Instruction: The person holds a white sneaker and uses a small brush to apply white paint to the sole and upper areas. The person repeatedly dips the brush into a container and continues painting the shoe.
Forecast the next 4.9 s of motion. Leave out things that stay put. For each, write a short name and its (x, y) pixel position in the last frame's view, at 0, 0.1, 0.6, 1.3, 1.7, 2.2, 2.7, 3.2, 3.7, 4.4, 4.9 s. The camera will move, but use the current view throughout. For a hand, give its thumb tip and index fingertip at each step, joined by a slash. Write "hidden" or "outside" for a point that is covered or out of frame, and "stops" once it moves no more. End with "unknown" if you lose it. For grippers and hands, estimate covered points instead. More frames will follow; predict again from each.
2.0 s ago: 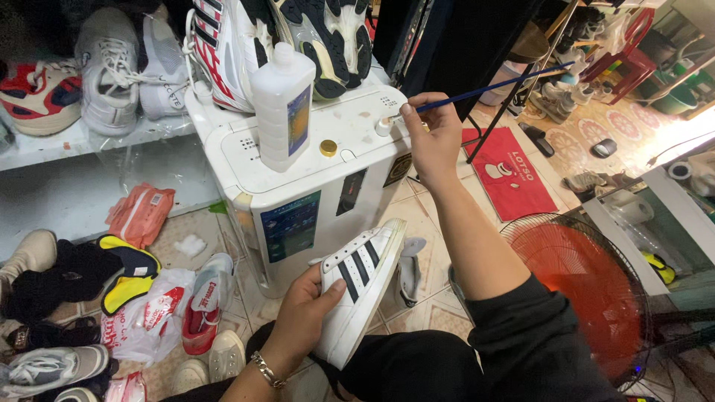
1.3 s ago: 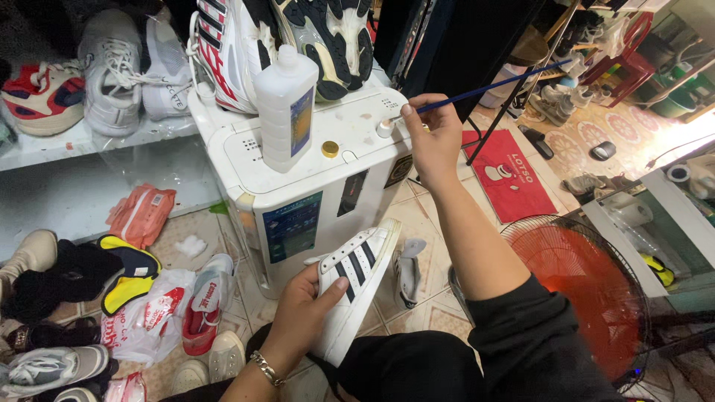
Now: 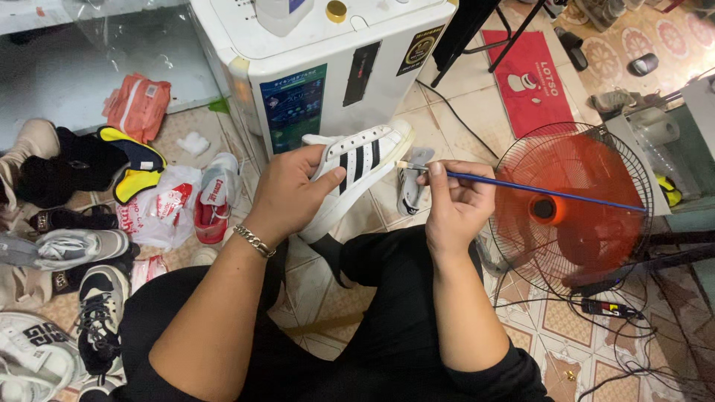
long blue paintbrush: (521, 186) (520, 185) (510, 206) (501, 217) (500, 223) (494, 227) (501, 227) (500, 226) (505, 222) (511, 218) (515, 218)
left hand: (341, 168)/(344, 158) (340, 169)/(344, 159) (340, 168)/(342, 162) (340, 167)/(342, 161) (339, 167)/(341, 160) (339, 169)/(343, 163) (340, 170)/(342, 167) (340, 171)/(342, 169) (342, 173)/(339, 176) (342, 177)/(332, 186) (343, 177)/(331, 187)
right hand: (437, 164)/(453, 168) (434, 163)/(450, 167) (412, 175)/(427, 184) (400, 175)/(413, 185) (402, 177)/(412, 187) (395, 179)/(405, 189) (404, 175)/(413, 188) (404, 176)/(414, 187) (407, 173)/(417, 186) (415, 170)/(423, 181) (416, 171)/(426, 183)

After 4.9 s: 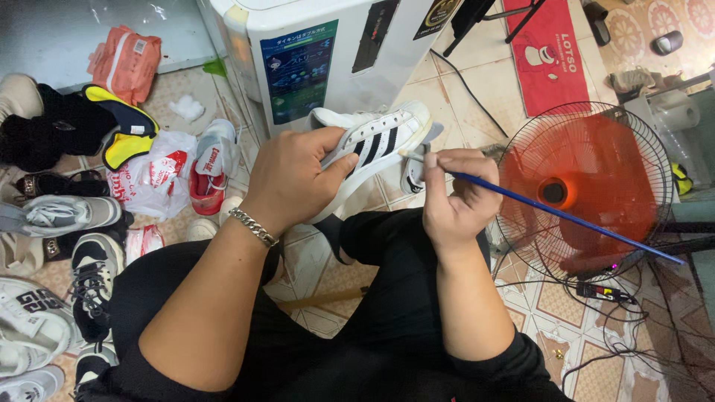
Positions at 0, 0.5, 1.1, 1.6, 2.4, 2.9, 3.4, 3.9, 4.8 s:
long blue paintbrush: (543, 208) (556, 192) (561, 191) (564, 190) (561, 211) (565, 200) (566, 199) (568, 195) (562, 205)
left hand: (353, 154)/(340, 164) (353, 158)/(342, 164) (354, 160)/(340, 168) (354, 157)/(343, 166) (354, 149)/(348, 154) (352, 150)/(350, 154) (352, 152)/(352, 155) (348, 152)/(351, 154) (351, 148)/(355, 140)
right hand: (435, 149)/(445, 164) (451, 144)/(460, 156) (455, 144)/(465, 157) (465, 141)/(474, 152) (451, 152)/(461, 165) (453, 151)/(466, 166) (457, 148)/(469, 164) (470, 143)/(478, 158) (454, 155)/(468, 170)

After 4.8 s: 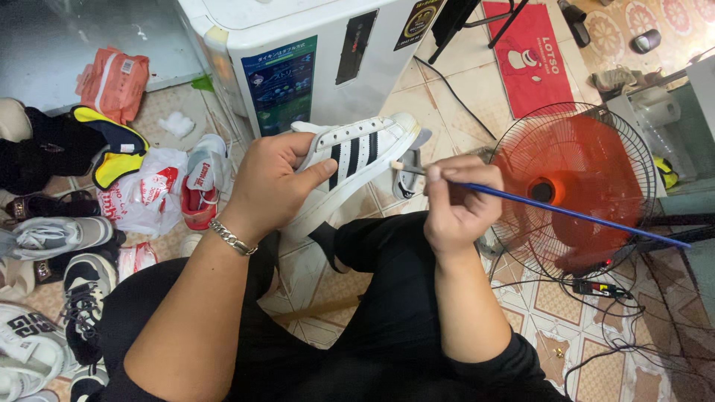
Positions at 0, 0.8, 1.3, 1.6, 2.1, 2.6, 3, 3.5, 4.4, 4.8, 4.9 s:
long blue paintbrush: (540, 204) (539, 197) (547, 190) (549, 187) (527, 200) (535, 193) (535, 183) (546, 183) (550, 182) (547, 181) (543, 182)
right hand: (434, 161)/(448, 175) (440, 151)/(452, 164) (458, 147)/(469, 159) (460, 146)/(472, 156) (425, 158)/(439, 170) (435, 153)/(446, 165) (443, 149)/(455, 160) (458, 146)/(469, 155) (461, 144)/(472, 155) (455, 148)/(467, 159) (452, 147)/(465, 159)

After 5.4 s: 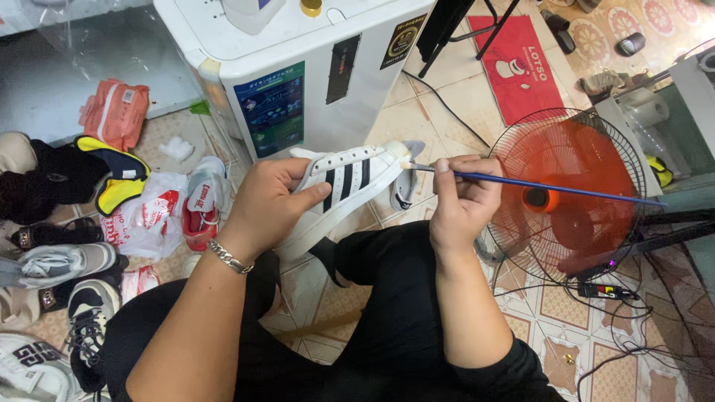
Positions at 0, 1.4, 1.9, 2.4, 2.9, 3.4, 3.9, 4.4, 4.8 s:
long blue paintbrush: (533, 184) (525, 188) (524, 188) (496, 195) (460, 183) (449, 180) (465, 175) (447, 170) (459, 164)
right hand: (446, 156)/(458, 166) (431, 167)/(446, 179) (422, 168)/(437, 179) (391, 181)/(406, 188) (367, 203)/(383, 203) (354, 220)/(369, 216) (364, 202)/(378, 204) (366, 200)/(380, 199) (368, 195)/(382, 194)

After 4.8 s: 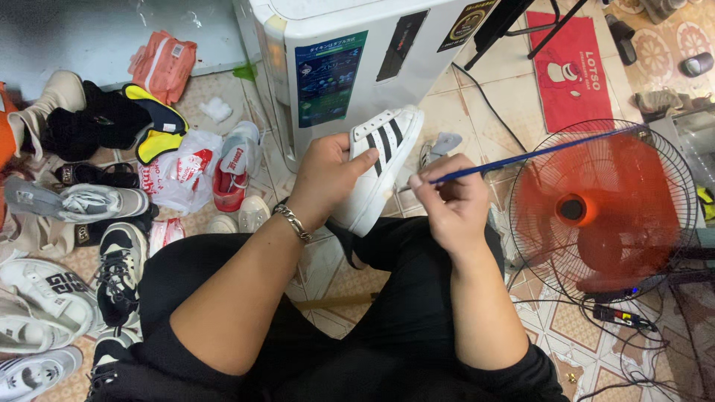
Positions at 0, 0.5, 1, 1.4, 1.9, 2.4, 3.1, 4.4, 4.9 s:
white sneaker with black stripes: (377, 166) (370, 194) (373, 175) (387, 161) (383, 159) (377, 175) (367, 180) (359, 184) (358, 185)
long blue paintbrush: (515, 160) (585, 43) outside outside outside (597, 73) (538, 181) (520, 216) (511, 217)
left hand: (376, 152)/(375, 147) (395, 164)/(367, 152) (387, 205)/(384, 155) (395, 186)/(402, 157) (398, 170)/(377, 177) (396, 148)/(379, 162) (378, 145)/(368, 156) stops
right hand: (412, 178)/(427, 180) (534, 21)/(557, 4) outside outside outside (552, 53)/(578, 51) (469, 162)/(492, 154) (419, 185)/(434, 195) (411, 185)/(425, 196)

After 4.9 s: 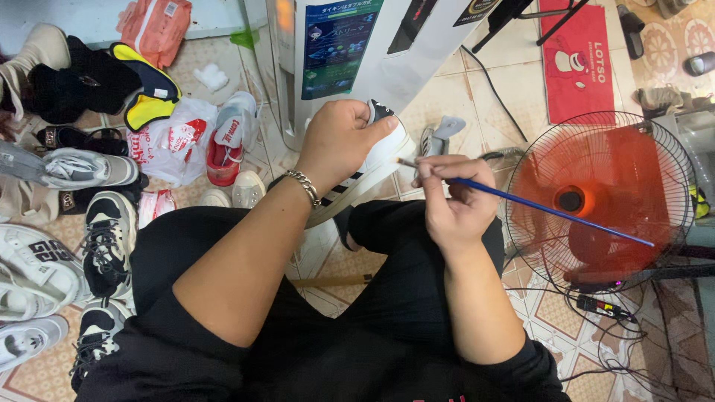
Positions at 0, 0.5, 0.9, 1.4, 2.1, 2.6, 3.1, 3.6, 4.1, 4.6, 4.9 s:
long blue paintbrush: (523, 201) (514, 212) (510, 213) (528, 208) (531, 206) (530, 207) (527, 213) (533, 205) (522, 216) (533, 214) (529, 219)

